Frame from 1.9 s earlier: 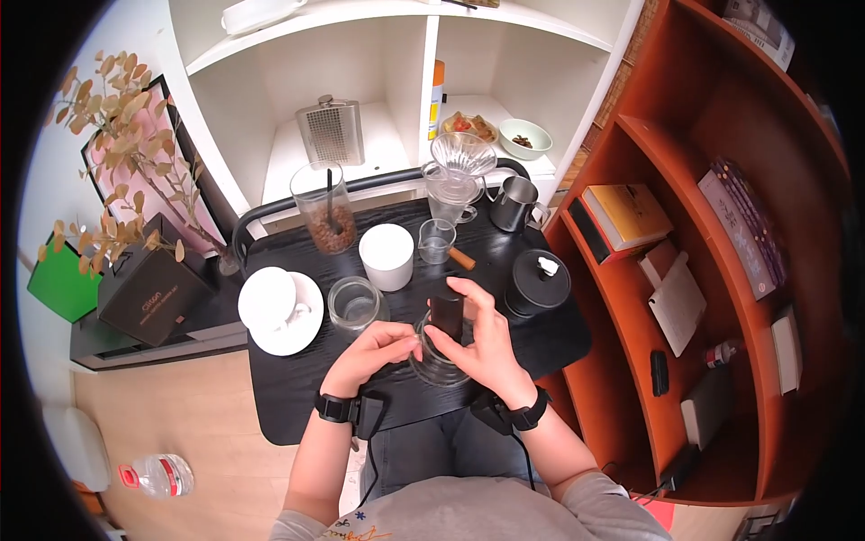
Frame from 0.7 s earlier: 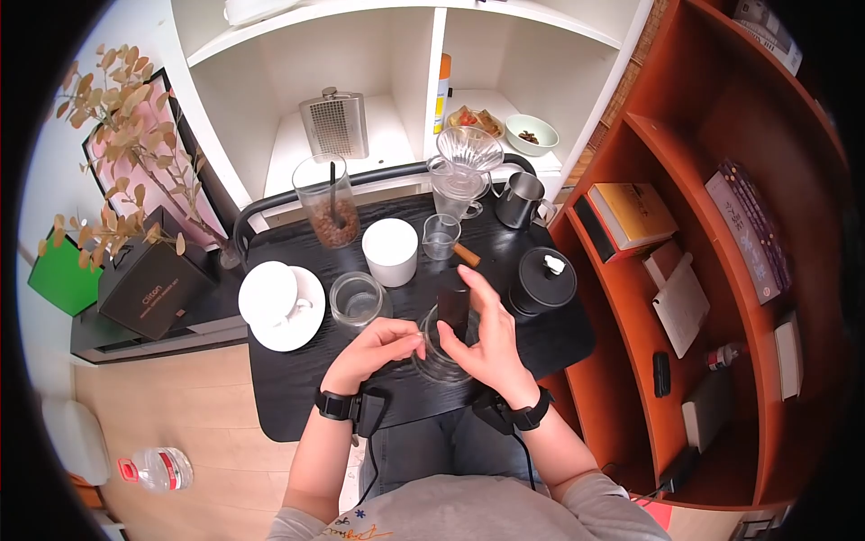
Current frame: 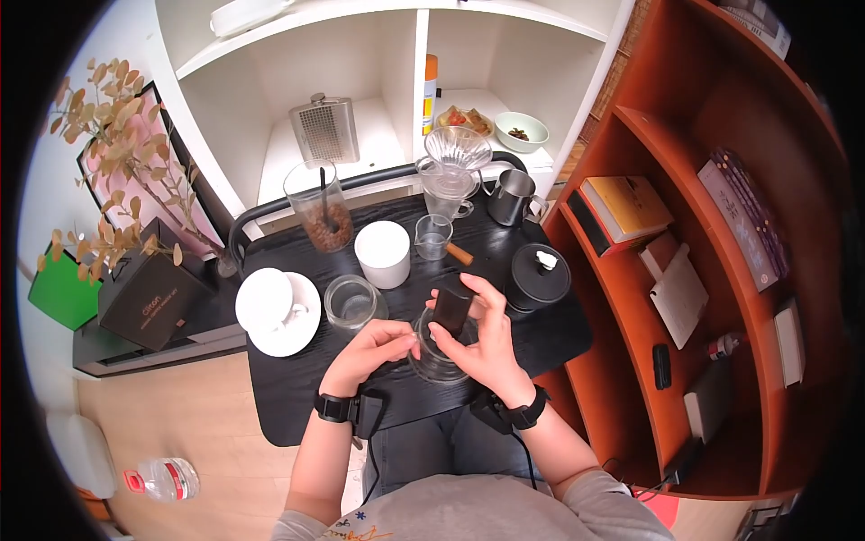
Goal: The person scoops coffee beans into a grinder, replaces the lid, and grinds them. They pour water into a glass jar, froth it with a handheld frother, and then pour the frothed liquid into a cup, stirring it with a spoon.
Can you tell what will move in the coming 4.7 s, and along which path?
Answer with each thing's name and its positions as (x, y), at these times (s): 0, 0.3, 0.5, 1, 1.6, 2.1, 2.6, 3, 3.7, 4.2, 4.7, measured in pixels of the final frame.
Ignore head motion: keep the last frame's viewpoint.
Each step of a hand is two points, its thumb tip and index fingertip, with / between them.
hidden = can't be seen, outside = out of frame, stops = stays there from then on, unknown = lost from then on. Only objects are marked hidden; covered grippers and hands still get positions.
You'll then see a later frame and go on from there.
right hand: (435, 327)/(460, 282) (437, 325)/(443, 280) (440, 320)/(461, 284) (435, 325)/(464, 279) (436, 325)/(472, 289) (437, 322)/(444, 286) (437, 323)/(475, 289) (433, 323)/(441, 281) (433, 328)/(450, 284) (434, 326)/(450, 274) (437, 325)/(440, 292)

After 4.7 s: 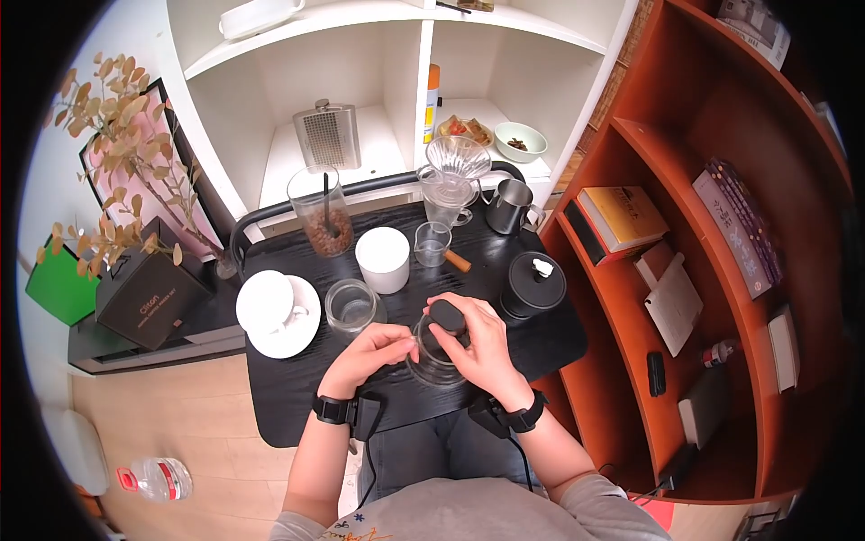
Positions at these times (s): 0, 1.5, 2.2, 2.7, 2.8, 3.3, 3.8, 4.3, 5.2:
black handheld milk frother: (446, 322) (456, 312) (449, 317) (460, 324) (461, 318) (452, 307) (454, 306) (464, 321) (478, 315)
left hand: (413, 343)/(416, 359) (412, 341)/(416, 359) (413, 343)/(414, 359) (412, 341)/(415, 359) (412, 342)/(415, 359) (414, 341)/(415, 361) (415, 335)/(408, 357) (413, 324)/(409, 352) (416, 330)/(419, 349)
right hand: (435, 329)/(439, 296) (438, 326)/(458, 287) (441, 329)/(458, 292) (441, 333)/(459, 300) (442, 332)/(461, 297) (440, 324)/(452, 286) (445, 324)/(454, 289) (448, 335)/(451, 299) (454, 324)/(457, 300)

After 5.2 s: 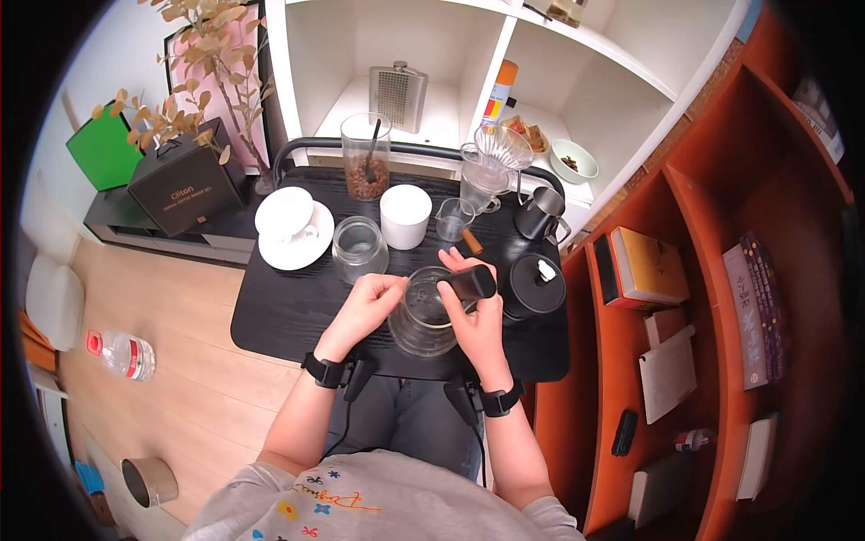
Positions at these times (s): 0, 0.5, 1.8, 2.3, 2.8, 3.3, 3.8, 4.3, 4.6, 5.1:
black handheld milk frother: (466, 285) (462, 282) (456, 276) (458, 277) (447, 289) (444, 295) (451, 285) (444, 291) stops
right hand: (441, 285)/(452, 265) (440, 282)/(452, 278) (436, 278)/(458, 282) (434, 281)/(458, 281) (424, 295)/(436, 284) (424, 303)/(436, 295) (429, 287)/(447, 278) (421, 301)/(436, 293) (426, 284)/(447, 283) (420, 290)/(437, 280)

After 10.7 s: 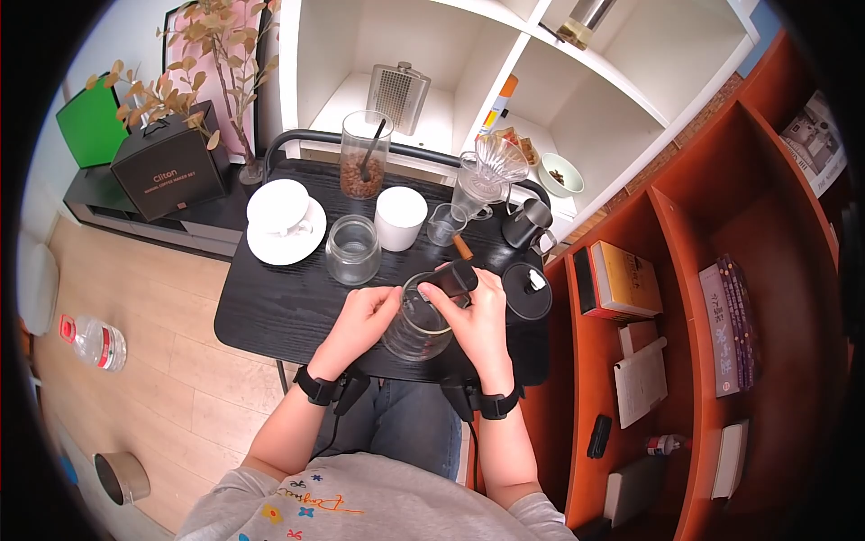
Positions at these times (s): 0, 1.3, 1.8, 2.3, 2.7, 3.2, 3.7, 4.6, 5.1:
black handheld milk frother: (450, 281) (445, 302) (445, 289) (452, 293) (455, 284) (496, 305) (527, 364) (522, 367) (517, 368)
right hand: (423, 288)/(445, 289) (433, 290)/(442, 286) (423, 278)/(439, 274) (437, 278)/(449, 280) (429, 277)/(448, 270) (502, 292)/(512, 283) (523, 380)/(534, 358) (521, 381)/(528, 359) (512, 381)/(518, 361)

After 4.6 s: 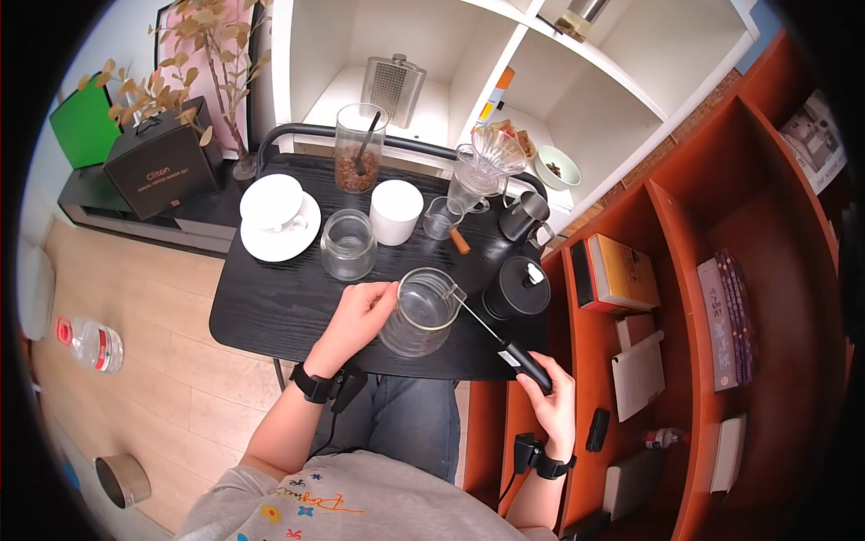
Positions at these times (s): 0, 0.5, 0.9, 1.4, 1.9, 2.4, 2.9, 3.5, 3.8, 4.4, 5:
black handheld milk frother: (522, 362) (516, 363) (492, 360) (514, 331) (489, 290) (440, 279) (449, 268) (518, 301) (532, 342) (521, 366) (522, 366)
right hand: (520, 376)/(527, 354) (511, 376)/(517, 356) (486, 374)/(490, 351) (513, 345)/(526, 326) (483, 270)/(501, 274) (435, 257)/(457, 259) (436, 256)/(453, 262) (531, 281)/(542, 289) (545, 341)/(557, 338) (525, 374)/(530, 366) (520, 377)/(526, 365)

